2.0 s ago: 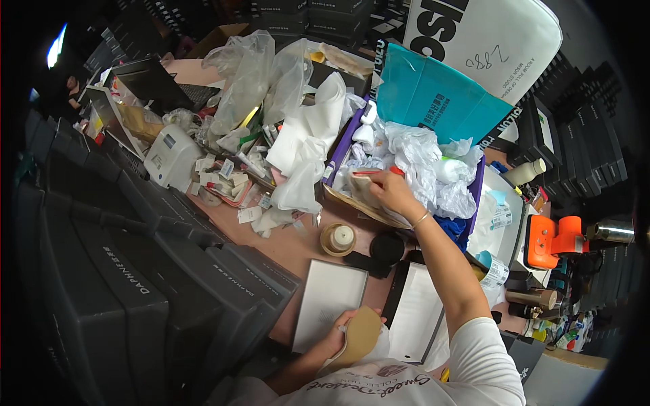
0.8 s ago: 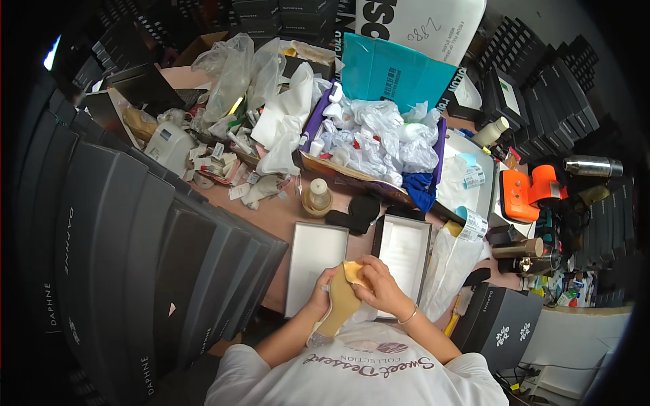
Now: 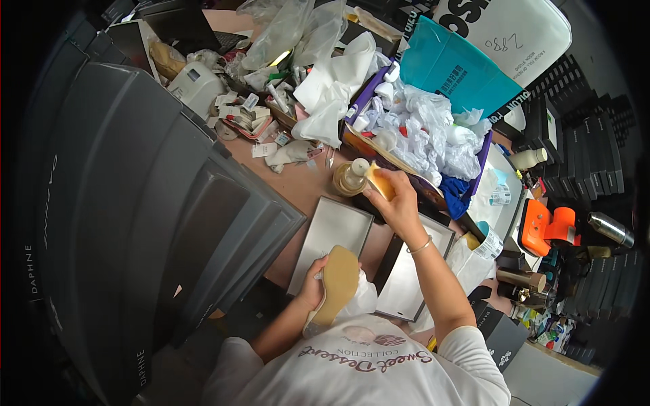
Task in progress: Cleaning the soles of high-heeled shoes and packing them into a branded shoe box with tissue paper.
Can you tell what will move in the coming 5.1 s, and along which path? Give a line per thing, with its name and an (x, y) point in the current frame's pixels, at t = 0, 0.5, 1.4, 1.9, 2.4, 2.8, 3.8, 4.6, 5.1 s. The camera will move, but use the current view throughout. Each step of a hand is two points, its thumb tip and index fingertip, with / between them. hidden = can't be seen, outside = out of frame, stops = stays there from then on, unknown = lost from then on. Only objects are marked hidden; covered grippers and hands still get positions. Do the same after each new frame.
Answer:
high-heeled shoe with tan sole: (337, 286) (339, 289) (337, 298) (345, 307) (350, 333) (356, 313) (348, 315) (341, 316) (342, 318)
yellow and white sponge: (380, 182) (365, 171) (385, 173) (370, 293) (371, 300) (342, 330) (345, 320) (366, 316) (368, 319)
left hand: (327, 255)/(353, 259) (329, 261)/(355, 263) (324, 266)/(351, 258) (340, 269)/(365, 263) (355, 295)/(376, 291) (350, 293)/(372, 290) (340, 284)/(370, 287) (341, 287)/(363, 276) (340, 291)/(366, 283)
right hand: (375, 191)/(379, 175) (360, 186)/(359, 163) (379, 179)/(389, 160) (371, 303)/(369, 289) (360, 324)/(368, 321) (351, 328)/(358, 327) (349, 329)/(355, 325) (357, 338)/(363, 334) (357, 347)/(362, 344)

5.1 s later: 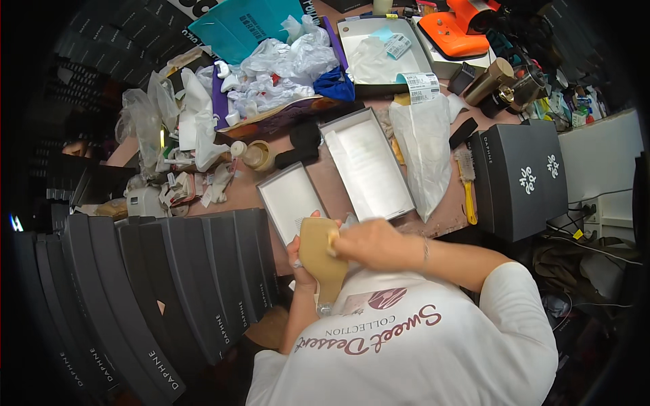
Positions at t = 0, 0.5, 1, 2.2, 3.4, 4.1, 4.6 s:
high-heeled shoe with tan sole: (322, 258) (325, 254) (326, 239) (327, 247) (332, 256) (326, 252) (321, 256)
yellow and white sponge: (332, 242) (319, 254) (304, 267) (314, 269) (331, 214) (355, 212) (295, 226)
white shoe dust bag: hidden hidden hidden (356, 230) (365, 252) (355, 238) hidden
left hand: (294, 238)/(317, 214) (299, 235)/(323, 212) (298, 232)/(325, 213) (298, 227)/(326, 207) (301, 234)/(333, 215) (293, 234)/(327, 209) (291, 224)/(320, 204)
right hand: (348, 273)/(348, 267) (332, 260)/(332, 253) (316, 253)/(313, 245) (334, 263)/(327, 256) (338, 229)/(343, 221) (356, 203)/(357, 208) (314, 234)/(310, 228)

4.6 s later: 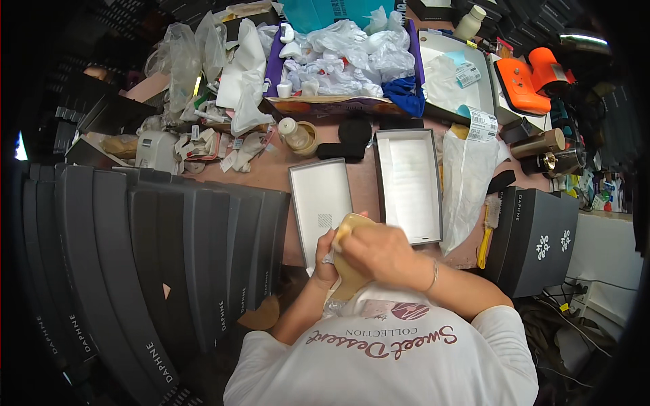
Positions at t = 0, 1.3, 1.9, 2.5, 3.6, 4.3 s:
high-heeled shoe with tan sole: (348, 266) (338, 238) (327, 230) (312, 218) (367, 221) (399, 239)
yellow and white sponge: (342, 236) (380, 202) (387, 149) hidden (369, 179) (369, 179)
white shoe dust bag: hidden (370, 237) (362, 232) (342, 202) (373, 273) (371, 238)
left hand: (329, 226)/(361, 212) (306, 215)/(342, 196) (299, 205)/(325, 188) (271, 199)/(294, 168) (386, 239)/(386, 221) (382, 276)/(387, 254)
right hand: (354, 246)/(353, 239) (371, 184)/(367, 192) (383, 128)/(373, 135) (371, 207)/(369, 202) (396, 266)/(399, 249) (413, 279)/(407, 241)

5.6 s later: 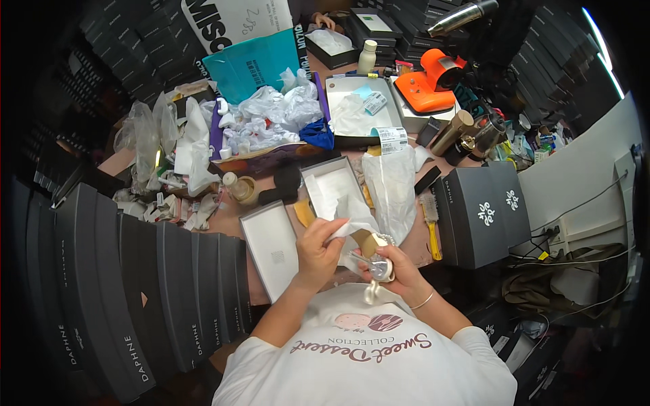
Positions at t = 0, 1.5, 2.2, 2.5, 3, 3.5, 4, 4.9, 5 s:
high-heeled shoe with tan sole: (374, 254) (296, 234) (379, 179) (410, 178) (424, 175) (400, 189) (323, 199) (408, 168) (412, 167)
white shoe dust bag: (352, 218) (304, 233) (380, 171) (403, 177) (417, 176) (393, 192) (323, 203) (402, 176) (405, 177)
white wrapping sheet: (332, 189) (332, 189) (332, 189) (332, 189) (342, 200) (326, 206) (296, 206) (338, 200) (334, 205)
left hand: (343, 237)/(346, 222) (273, 244)/(275, 236) (359, 225)/(352, 218) (367, 254)/(371, 243) (324, 247)/(322, 239) (320, 240)/(312, 227) (291, 239)/(301, 230) (324, 225)/(325, 220) (315, 238)/(313, 234)
right hand: (376, 252)/(361, 245) (311, 268)/(304, 248) (389, 258)/(377, 253) (402, 220)/(402, 211) (418, 221)/(418, 212) (401, 229)/(397, 216) (325, 232)/(322, 220) (415, 189)/(419, 178) (417, 186)/(426, 176)

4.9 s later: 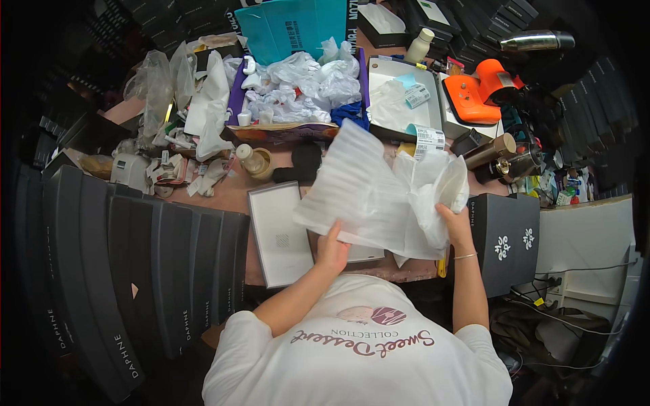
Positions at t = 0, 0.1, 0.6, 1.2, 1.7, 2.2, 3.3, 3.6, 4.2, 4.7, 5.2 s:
high-heeled shoe with tan sole: (449, 193) (451, 190) (364, 198) (362, 200) (362, 200) (362, 200) hidden hidden hidden hidden hidden
white shoe dust bag: (441, 201) (441, 199) (357, 210) (364, 199) (364, 199) (364, 199) hidden hidden hidden hidden hidden
shoe wrapped in white bag: (421, 170) (421, 170) (421, 170) (421, 170) (421, 170) (421, 170) (421, 170) (421, 170) (434, 208) (393, 186) (285, 264)
white wrapping sheet: (361, 198) (354, 201) (343, 200) (347, 208) (368, 195) (353, 209) (385, 216) (364, 209) (388, 214) stops
small white printed tag: hidden hidden (411, 177) (411, 177) (411, 140) (432, 104) hidden hidden hidden hidden hidden
left hand: (339, 220)/(341, 214) (327, 230)/(325, 224) (311, 234)/(308, 227) (301, 250)/(299, 247) (369, 244)/(361, 213) (309, 231)/(294, 206) (331, 236)/(329, 218) (358, 230)/(355, 212) (382, 208)/(387, 180) (355, 187)/(358, 169) (303, 210)/(310, 195)
right hand: (442, 205)/(447, 193) (443, 201)/(454, 192) (353, 228)/(360, 204) (365, 207)/(373, 188) (389, 171)/(396, 154) (397, 165)/(405, 147) (400, 230)/(425, 204) (390, 244)/(402, 224) (435, 243)/(438, 233) (449, 213)/(450, 188) (305, 260)/(300, 219)

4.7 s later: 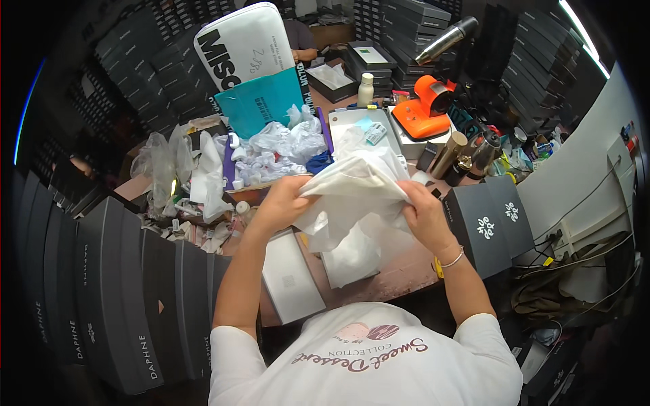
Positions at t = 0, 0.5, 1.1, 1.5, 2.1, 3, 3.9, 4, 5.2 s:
shoe wrapped in white bag: (353, 193) (280, 255) (332, 231) (335, 229) (341, 237) hidden hidden hidden hidden
shoe box base: (347, 249) (347, 249) (347, 249) (347, 249) (347, 249) (355, 255) (370, 306) (383, 315) outside
dark gray shoe box lid: (290, 277) (290, 277) (290, 277) (290, 277) (290, 277) (347, 239) (375, 306) (388, 314) outside
left hand: (324, 199)/(324, 187) (284, 208)/(288, 200) (325, 247)/(331, 242) (348, 240)/(337, 237) (357, 241)/(347, 236) (345, 287)/(350, 280) (339, 317)/(343, 309) (346, 324)/(351, 314) (352, 381)/(348, 374)
right hand: (409, 204)/(400, 183) (307, 280)/(298, 251) (351, 241)/(345, 234) (354, 249)/(353, 241) (393, 291)/(386, 286) (390, 247)/(380, 250) (385, 334)/(397, 313) (396, 346)/(406, 326) outside

